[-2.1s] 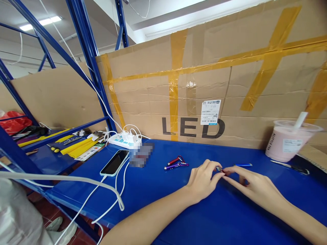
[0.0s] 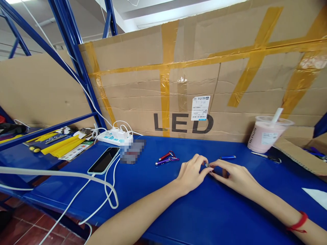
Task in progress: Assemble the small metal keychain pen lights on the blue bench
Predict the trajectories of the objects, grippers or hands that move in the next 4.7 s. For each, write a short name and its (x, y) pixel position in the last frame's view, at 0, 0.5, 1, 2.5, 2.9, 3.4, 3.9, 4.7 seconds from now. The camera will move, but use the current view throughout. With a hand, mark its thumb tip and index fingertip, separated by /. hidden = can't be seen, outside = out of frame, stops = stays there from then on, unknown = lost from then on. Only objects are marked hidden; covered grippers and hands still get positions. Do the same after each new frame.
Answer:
red metal keychain pen light: (207, 165) (207, 165) (207, 165) (206, 164) (205, 164) (205, 164) (206, 165) (201, 163)
left hand: (212, 168)/(208, 165) (211, 168)/(208, 164) (212, 168)/(208, 164) (211, 167)/(207, 164) (212, 167)/(206, 165) (212, 166)/(205, 164) (214, 169)/(207, 167) (203, 163)/(198, 166)

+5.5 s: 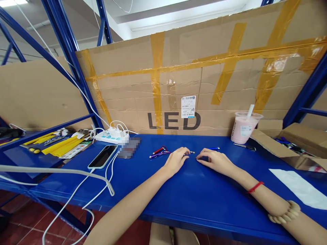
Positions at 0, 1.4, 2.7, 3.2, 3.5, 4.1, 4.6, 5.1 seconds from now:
left hand: (188, 156)/(190, 155) (197, 163)/(192, 162) (197, 163)/(189, 163) (197, 164)/(189, 163) (196, 160)/(189, 162) (190, 152)/(188, 154) (191, 154)/(189, 155) (193, 157)/(191, 157)
right hand: (199, 160)/(196, 160) (194, 158)/(193, 157) (197, 159)/(194, 157) (196, 160)/(194, 159) (196, 160)/(196, 160) (198, 154)/(195, 151) (198, 156)/(195, 154) (196, 159)/(192, 156)

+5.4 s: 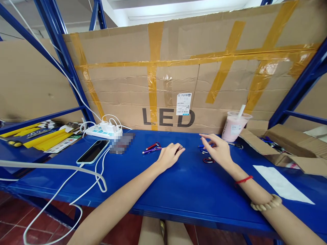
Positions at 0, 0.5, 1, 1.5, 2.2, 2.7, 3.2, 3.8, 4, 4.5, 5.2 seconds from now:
red metal keychain pen light: (180, 148) (176, 146) (174, 144) (175, 145) (177, 147) (179, 148) (177, 146) (174, 144) (176, 146) stops
left hand: (184, 149)/(181, 151) (180, 146)/(177, 148) (177, 143)/(175, 147) (178, 144)/(175, 148) (180, 147)/(178, 151) (182, 148)/(180, 152) (177, 144)/(176, 147) (178, 143)/(176, 148) (181, 146)/(177, 150) stops
right hand: (202, 140)/(198, 137) (200, 146)/(201, 148) (186, 158)/(183, 147) (181, 161)/(178, 150) (185, 155)/(182, 151) (185, 155)/(182, 151) (185, 156)/(181, 153) (186, 156)/(184, 150) (186, 156)/(185, 154) (187, 157)/(189, 157) (187, 161)/(192, 159)

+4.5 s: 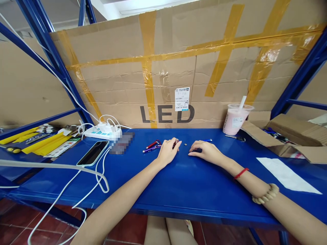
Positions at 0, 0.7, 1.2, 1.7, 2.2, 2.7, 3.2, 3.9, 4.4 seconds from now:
red metal keychain pen light: (176, 142) (177, 144) (178, 143) (178, 143) (179, 143) (185, 147) (186, 149) (190, 156) (189, 154)
left hand: (181, 142)/(178, 148) (181, 143)/(179, 147) (182, 144)/(181, 147) (181, 144)/(179, 148) (181, 144)/(180, 148) (188, 151)/(185, 151) (187, 152)/(186, 151) (189, 157)/(190, 157) (187, 155)/(189, 155)
right hand: (188, 153)/(190, 153) (189, 158)/(193, 155) (190, 155)/(192, 155) (191, 154)/(190, 154) (192, 151)/(188, 149) (192, 144)/(187, 141) (189, 148)/(188, 143) (191, 157)/(193, 159) (189, 155)/(192, 161)

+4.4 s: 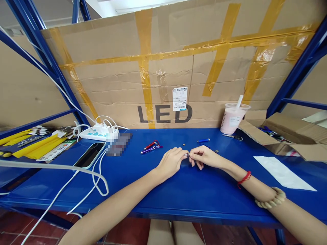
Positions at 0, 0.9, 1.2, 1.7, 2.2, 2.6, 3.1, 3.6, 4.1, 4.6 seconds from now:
red metal keychain pen light: (187, 154) (186, 148) (185, 146) (186, 147) (187, 148) (187, 148) (186, 148) (186, 148) (187, 151) (186, 155)
left hand: (186, 156)/(187, 155) (185, 150)/(190, 147) (183, 149)/(187, 146) (184, 150)/(188, 147) (185, 151)/(189, 149) (185, 151)/(189, 147) (185, 151)/(189, 147) (184, 150)/(188, 148) (185, 153)/(188, 154) (186, 156)/(185, 157)
right hand: (188, 156)/(190, 162) (187, 149)/(189, 153) (189, 146)/(189, 145) (189, 146)/(187, 143) (190, 143)/(187, 139) (189, 145)/(186, 140) (188, 146)/(186, 142) (189, 151)/(188, 148) (189, 153)/(189, 151) (189, 154)/(189, 155)

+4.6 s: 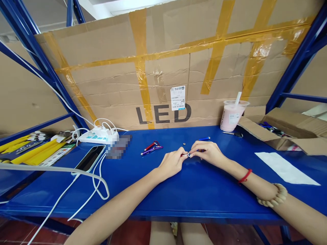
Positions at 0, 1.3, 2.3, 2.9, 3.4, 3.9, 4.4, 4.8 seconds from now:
red metal keychain pen light: (186, 155) (184, 150) (185, 155) (188, 148) (193, 151) (193, 148) (192, 153) (191, 151)
left hand: (186, 156)/(185, 157) (185, 151)/(186, 150) (186, 155)/(187, 157) (190, 149)/(190, 149) (195, 152)/(194, 155) (193, 150)/(193, 151) (192, 154)/(194, 157) (191, 152)/(194, 152)
right hand: (189, 153)/(189, 155) (191, 150)/(188, 149) (189, 153)/(189, 155) (193, 148)/(192, 149) (197, 146)/(198, 151) (197, 147)/(198, 151) (195, 150)/(199, 158) (193, 150)/(199, 159)

